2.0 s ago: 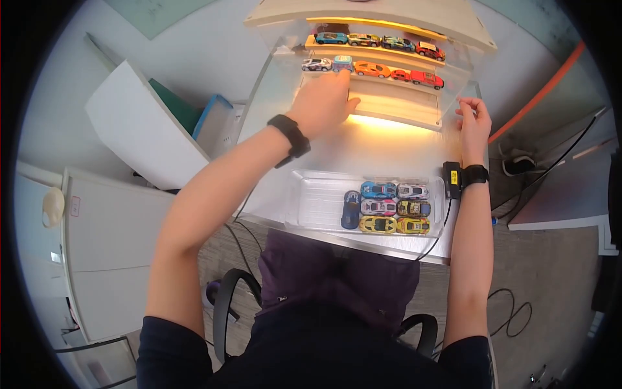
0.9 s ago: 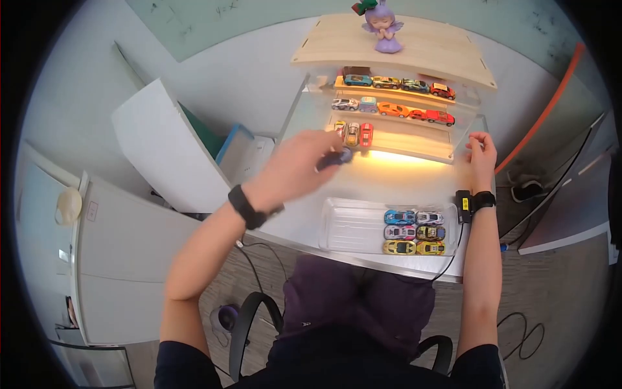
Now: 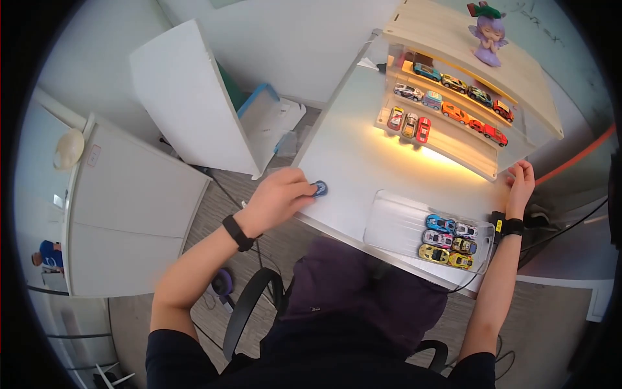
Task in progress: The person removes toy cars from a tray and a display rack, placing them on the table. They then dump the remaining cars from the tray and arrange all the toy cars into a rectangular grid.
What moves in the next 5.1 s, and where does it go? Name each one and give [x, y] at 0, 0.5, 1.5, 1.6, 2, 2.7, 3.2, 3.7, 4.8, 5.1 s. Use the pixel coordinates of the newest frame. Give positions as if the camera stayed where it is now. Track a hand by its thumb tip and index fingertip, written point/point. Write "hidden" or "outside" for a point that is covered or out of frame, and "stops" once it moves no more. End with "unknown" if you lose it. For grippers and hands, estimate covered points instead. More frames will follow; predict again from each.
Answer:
dark navy toy car: [316, 189] [364, 165] [414, 147] [418, 145] [433, 140] stops
light blue toy race car: [440, 223] [440, 223] [440, 223] [440, 223] [440, 223] [418, 212] [403, 205] [386, 202] [426, 173] [371, 164]
left hand: [311, 202]/[312, 192] [362, 174]/[367, 156] [445, 136]/[439, 127] [444, 136]/[437, 127] [462, 202]/[460, 193] [439, 230]/[454, 221] [424, 233]/[423, 231] [412, 228]/[410, 229] [433, 166]/[415, 161] [373, 152]/[355, 160]

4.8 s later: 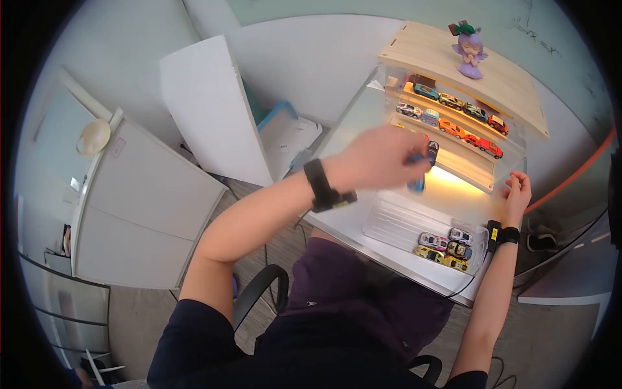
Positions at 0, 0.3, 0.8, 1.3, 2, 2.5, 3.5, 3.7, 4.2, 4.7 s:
light blue toy race car: [417, 177] [373, 174] [372, 180] [396, 175] [358, 179] [346, 184] [375, 167] [387, 171] [363, 147] [453, 147]
left hand: [421, 169]/[406, 166] [374, 162]/[359, 169] [372, 183]/[377, 176] [396, 179]/[396, 170] [353, 185]/[353, 178] [340, 190]/[343, 182] [377, 178]/[383, 170] [385, 178]/[392, 169] [365, 153]/[368, 142] [462, 156]/[454, 148]

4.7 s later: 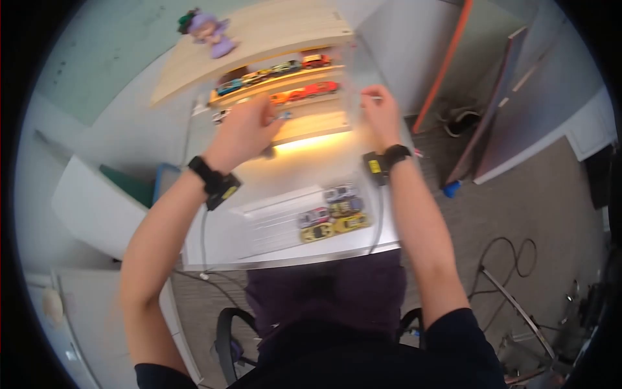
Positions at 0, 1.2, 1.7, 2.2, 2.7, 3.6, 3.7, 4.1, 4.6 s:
light blue toy race car: [280, 117] [274, 89] stops
left hand: [281, 124]/[268, 122] [265, 153]/[263, 130] [263, 146]/[259, 129] [308, 153]/[301, 122] [320, 128]/[291, 113] [320, 114]/[291, 120] [320, 113]/[293, 118] [320, 110]/[293, 120] [316, 113]/[290, 123]

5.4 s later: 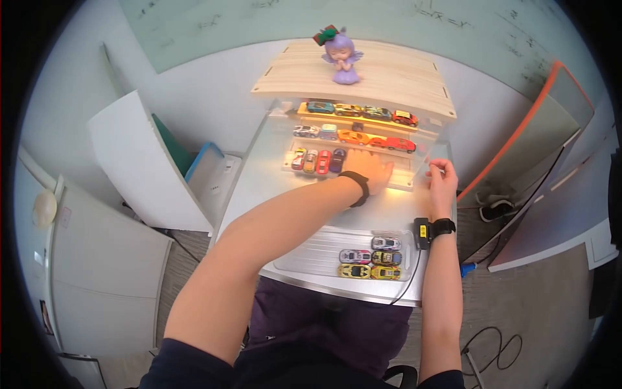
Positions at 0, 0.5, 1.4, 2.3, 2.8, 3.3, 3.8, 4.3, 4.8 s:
white and pink toy race car: [355, 257] [355, 257] [355, 257] [355, 237] [264, 217] [267, 211] [289, 202] [240, 235] [262, 219]
left hand: [392, 166]/[370, 166] [394, 161]/[372, 164] [355, 242]/[358, 232] [346, 245]/[356, 229] [264, 203]/[256, 196] [261, 216]/[264, 204] [290, 209]/[292, 197] [241, 243]/[242, 233] [263, 225]/[263, 215]

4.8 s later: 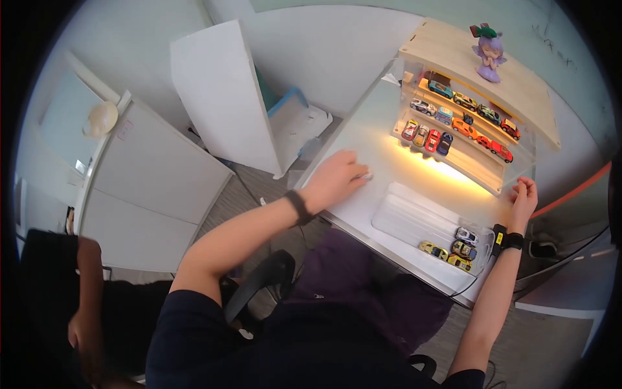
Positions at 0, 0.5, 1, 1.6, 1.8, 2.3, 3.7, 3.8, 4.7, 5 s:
white and pink toy race car: [363, 176] [371, 170] [327, 185] [378, 162] [335, 169] [460, 145] [456, 152] stops
silver toy race car: [466, 236] [466, 236] [466, 236] [466, 236] [466, 236] [466, 236] [466, 236] [466, 236] [465, 222] [364, 149]
left hand: [362, 182]/[365, 173] [366, 176]/[373, 168] [322, 192]/[332, 181] [374, 168]/[381, 159] [326, 176]/[335, 168] [459, 153]/[451, 141] [463, 239]/[470, 235] [465, 237]/[478, 231] [464, 224]/[467, 217] [370, 154]/[368, 147]

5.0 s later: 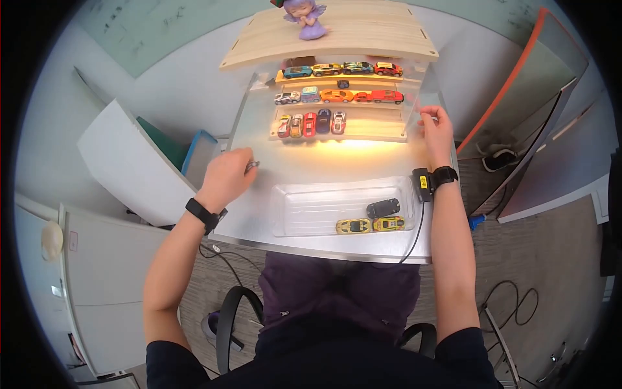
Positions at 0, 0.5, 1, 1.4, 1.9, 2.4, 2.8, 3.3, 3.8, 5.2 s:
silver toy race car: [250, 166] [254, 175] [251, 185] [245, 199] [243, 207] [258, 179] [238, 210] [250, 187] [260, 143] [367, 128]
left hand: [252, 170]/[247, 165] [256, 179]/[257, 170] [252, 190]/[250, 184] [245, 206]/[245, 199] [242, 217]/[242, 207] [260, 184]/[257, 178] [241, 214]/[239, 206] [255, 193]/[247, 191] [263, 147]/[252, 143] [391, 204]/[378, 196]

